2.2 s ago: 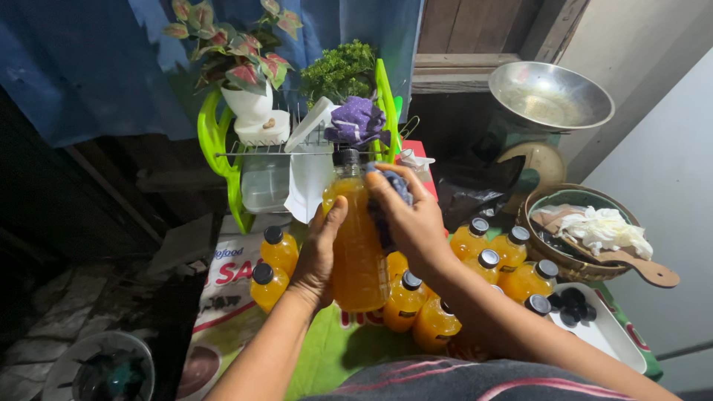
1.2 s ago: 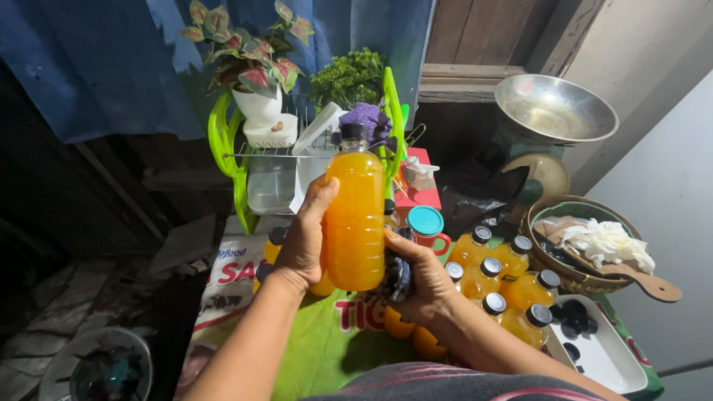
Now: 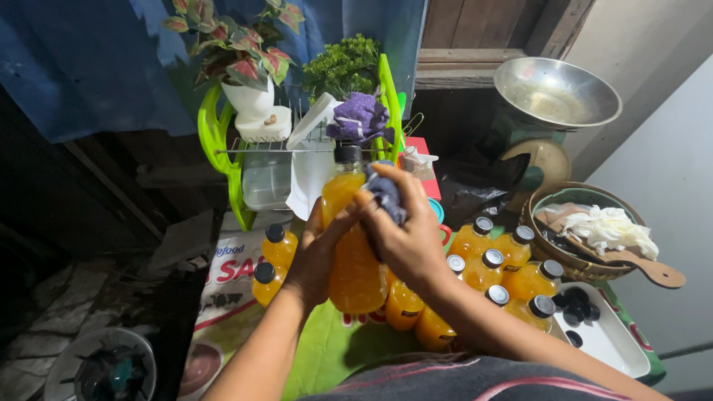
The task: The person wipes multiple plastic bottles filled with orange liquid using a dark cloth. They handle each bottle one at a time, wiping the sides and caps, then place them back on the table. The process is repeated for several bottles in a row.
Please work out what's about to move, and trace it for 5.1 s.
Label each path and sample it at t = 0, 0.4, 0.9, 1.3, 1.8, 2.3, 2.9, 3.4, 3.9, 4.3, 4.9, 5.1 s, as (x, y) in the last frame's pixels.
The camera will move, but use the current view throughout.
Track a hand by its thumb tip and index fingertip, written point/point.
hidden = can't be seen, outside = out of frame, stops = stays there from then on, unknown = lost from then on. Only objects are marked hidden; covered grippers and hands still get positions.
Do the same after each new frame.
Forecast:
dark checked cloth: (384, 196) (389, 270) (391, 271) (388, 240) (396, 219) (383, 289) (335, 311) (339, 322) (329, 325) (331, 324) (333, 313) (347, 306)
bottle of orange juice: (353, 237) (349, 222) (358, 200) (342, 205) (359, 235) (344, 284) (306, 315) (317, 305) (313, 296) (301, 302) stops
left hand: (351, 210)/(353, 191) (348, 197)/(348, 178) (343, 175)/(351, 155) (338, 178)/(334, 163) (369, 215)/(360, 188) (362, 298)/(344, 257) (303, 315)/(295, 282) (304, 311)/(305, 277) (320, 309)/(303, 267) (326, 293)/(306, 251) (330, 285)/(306, 259) (330, 269)/(319, 243)
right hand: (362, 198)/(377, 166) (372, 218)/(346, 229) (389, 221)/(365, 225) (371, 220)/(368, 207) (399, 178)/(382, 180) (368, 245)/(349, 262) (318, 272)/(311, 289) (337, 284)/(329, 302) (328, 287)/(314, 304) (326, 284)/(308, 295) (337, 276)/(321, 290) (348, 264)/(339, 278)

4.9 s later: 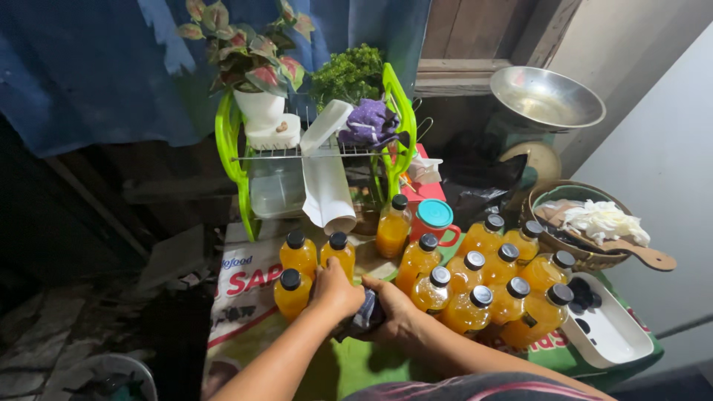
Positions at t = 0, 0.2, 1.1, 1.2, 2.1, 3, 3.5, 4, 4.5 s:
dark checked cloth: (363, 313) (383, 303) (520, 263) (520, 259) (472, 278) (507, 202) (479, 248) (479, 213) (486, 200)
bottle of orange juice: (332, 299) (339, 298) (344, 287) stops
bottle of orange juice: (430, 292) (430, 292) (450, 289) (451, 288) (536, 194) (460, 219) (470, 225) (462, 229) (460, 226)
left hand: (361, 286)/(333, 261) (362, 268)/(349, 244) (445, 276)/(443, 257) (442, 277)/(442, 258) (535, 153)/(517, 138) (449, 196)/(435, 191) (461, 191)/(446, 183) (453, 199)/(441, 192) (449, 194)/(437, 188)
right hand: (364, 277)/(349, 292) (381, 262)/(373, 277) (517, 227)/(506, 232) (518, 223)/(506, 227) (478, 222)/(447, 238) (491, 228)/(506, 186) (484, 209)/(465, 208) (480, 185)/(467, 178) (473, 199)/(481, 173)

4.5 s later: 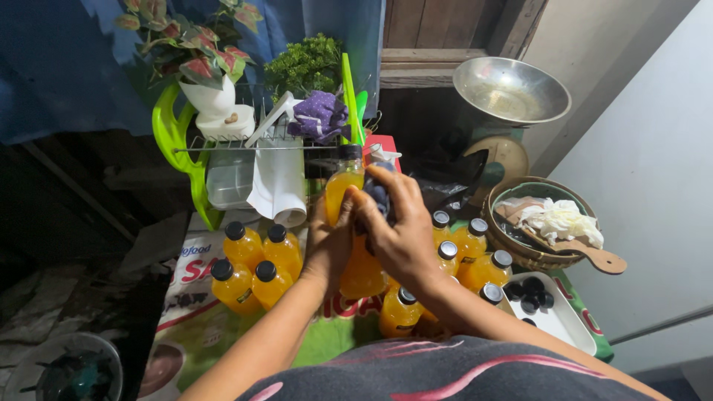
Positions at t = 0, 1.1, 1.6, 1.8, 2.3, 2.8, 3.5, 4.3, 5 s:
dark checked cloth: (377, 200) (385, 268) (389, 272) (391, 266) (390, 183) (381, 205) (382, 198) (377, 280) (390, 234)
bottle of orange juice: (356, 226) (352, 205) (366, 190) (357, 190) (358, 214) (348, 214) (353, 220) (370, 190) (353, 205)
left hand: (351, 192)/(351, 185) (343, 170)/(350, 160) (385, 196)/(365, 152) (375, 194)/(342, 153) (367, 200)/(351, 172) (360, 200)/(343, 173) (363, 204)/(357, 177) (378, 180)/(369, 133) (375, 183)/(351, 161)
right hand: (361, 199)/(374, 172) (376, 214)/(346, 238) (398, 214)/(367, 221) (388, 215)/(367, 216) (384, 168)/(383, 149) (376, 182)/(372, 170) (377, 169)/(372, 161) (386, 213)/(352, 221) (389, 188)/(378, 182)

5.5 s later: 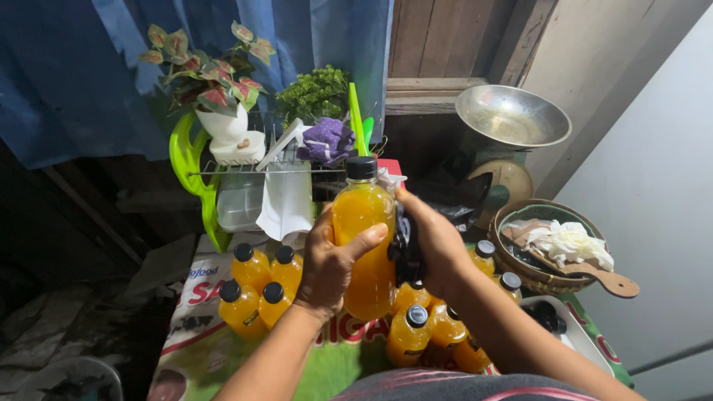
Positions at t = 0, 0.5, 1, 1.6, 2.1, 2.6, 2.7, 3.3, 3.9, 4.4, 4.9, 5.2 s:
dark checked cloth: (405, 245) (416, 235) (410, 248) (397, 296) (391, 297) (362, 281) (356, 282) (357, 293) (337, 321) (376, 309) (502, 297) (536, 303)
bottle of orange juice: (365, 243) (374, 252) (370, 251) (368, 231) (366, 250) (302, 329) (285, 340) (236, 352) (239, 347) (252, 352) stops
bottle of orange juice: (409, 335) (409, 335) (409, 335) (409, 335) (409, 335) (409, 335) (409, 335) (409, 335) (409, 335) (409, 335) (425, 352) (432, 339)
left hand: (379, 231)/(372, 202) (380, 247)/(382, 208) (376, 240)/(379, 207) (378, 222)/(371, 187) (390, 259)/(357, 213) (311, 335)/(288, 299) (294, 351)/(270, 318) (249, 356)/(220, 336) (252, 355)/(229, 329) (238, 331)/(203, 299) (438, 344)/(432, 304) (442, 333)/(427, 309)
right hand: (402, 189)/(381, 202) (410, 178)/(391, 182) (408, 194)/(388, 197) (379, 246)/(358, 252) (382, 265)/(366, 275) (353, 250)/(353, 260) (350, 251)/(348, 261) (351, 258)/(347, 272) (332, 287)/(328, 301) (376, 270)/(363, 282) (503, 258)/(494, 262) (532, 259)/(527, 268)

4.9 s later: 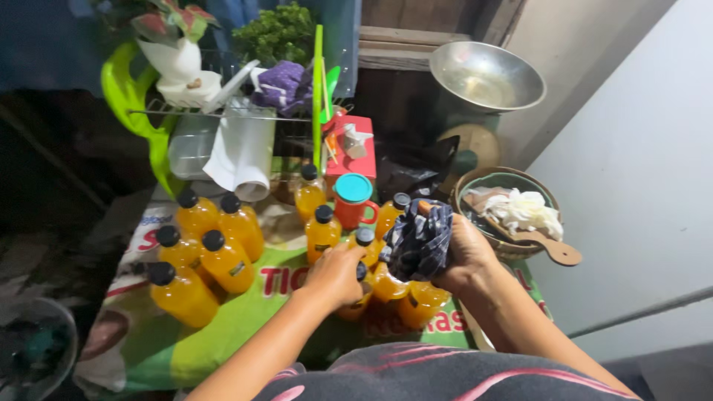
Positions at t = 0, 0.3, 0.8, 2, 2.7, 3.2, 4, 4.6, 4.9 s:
dark checked cloth: (418, 242) (450, 248) (430, 249) (392, 253) (390, 212) (385, 211) (392, 262) (384, 281) (379, 303)
bottle of orange juice: (352, 296) (361, 285) (337, 284) (361, 251) (357, 246) (343, 234) (348, 234) (344, 237) (342, 236)
left hand: (365, 289)/(364, 252) (373, 279)/(361, 257) (340, 252)/(329, 242) (379, 177)/(376, 176) (367, 165)/(363, 169) (347, 155)/(347, 161) (352, 150)/(350, 161) (357, 162)/(353, 164) (350, 163)/(354, 166)
right hand: (421, 204)/(413, 208) (451, 204)/(445, 214) (430, 209)/(422, 218) (397, 183)/(380, 212) (385, 187)/(377, 179) (378, 184)/(376, 174) (383, 195)/(357, 186) (370, 216)/(344, 228) (361, 249)/(340, 267)

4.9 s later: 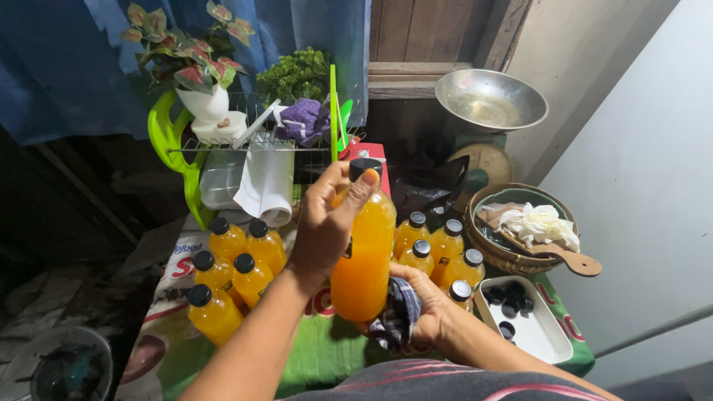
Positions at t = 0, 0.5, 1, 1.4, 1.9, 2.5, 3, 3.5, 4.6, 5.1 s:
dark checked cloth: (396, 314) (401, 283) (391, 229) (401, 279) (401, 290) (400, 284) (394, 296) (396, 286) (408, 234) (405, 267)
bottle of orange juice: (362, 245) (352, 218) (360, 233) (363, 231) (366, 233) (362, 233) (373, 209) (352, 210) (368, 236) (369, 231)
left hand: (371, 180)/(373, 183) (382, 197)/(335, 177) (380, 208)/(355, 188) (389, 213)/(360, 185) (393, 218)/(365, 187) (388, 216)/(363, 182) (387, 196)/(353, 156) (381, 192)/(342, 171) (399, 240)/(374, 199) (400, 238)/(376, 195)
right hand: (379, 262)/(359, 278) (391, 240)/(373, 246) (401, 179)/(382, 179) (393, 211)/(369, 220) (383, 229)/(360, 245) (390, 221)/(368, 234) (397, 229)/(367, 243) (396, 228)/(376, 223) (412, 177)/(393, 184) (404, 200)/(383, 213)

